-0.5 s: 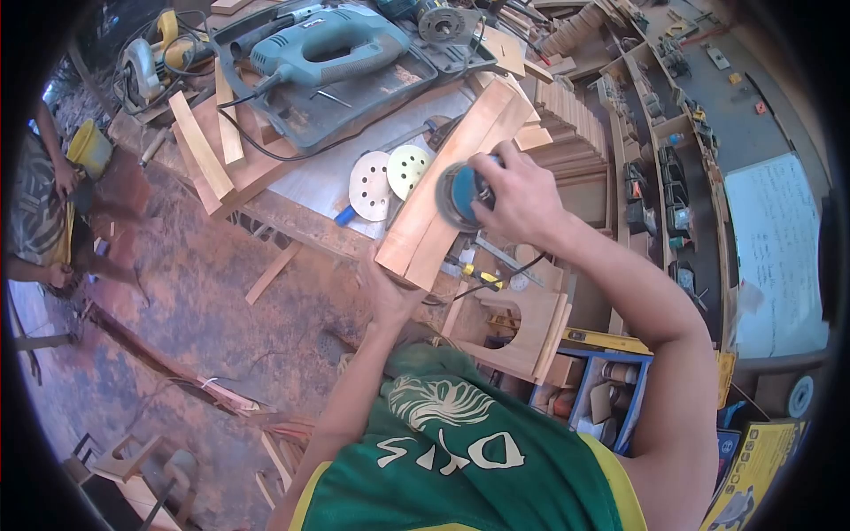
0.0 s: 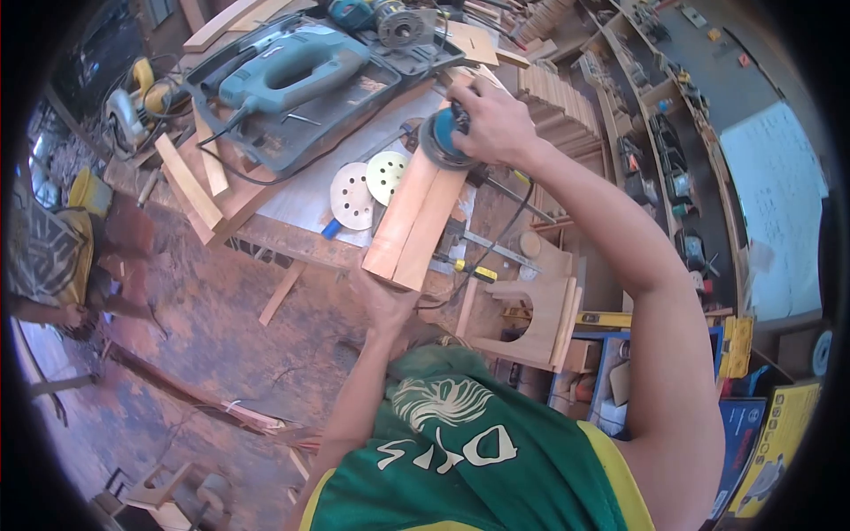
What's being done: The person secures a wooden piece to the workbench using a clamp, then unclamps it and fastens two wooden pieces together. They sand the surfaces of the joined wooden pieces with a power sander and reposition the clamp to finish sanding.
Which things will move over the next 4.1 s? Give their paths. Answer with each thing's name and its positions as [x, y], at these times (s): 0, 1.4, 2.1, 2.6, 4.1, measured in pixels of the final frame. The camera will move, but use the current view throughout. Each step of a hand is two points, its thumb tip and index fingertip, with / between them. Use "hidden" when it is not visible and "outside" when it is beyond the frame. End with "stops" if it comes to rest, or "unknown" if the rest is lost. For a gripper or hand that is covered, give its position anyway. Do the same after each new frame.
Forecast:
teal orbital power sander: [449, 137] [457, 134] [451, 128] [448, 173] [435, 127]
right hand: [460, 132]/[455, 98] [466, 124]/[468, 92] [461, 122]/[461, 88] [462, 171]/[459, 134] [447, 119]/[443, 85]

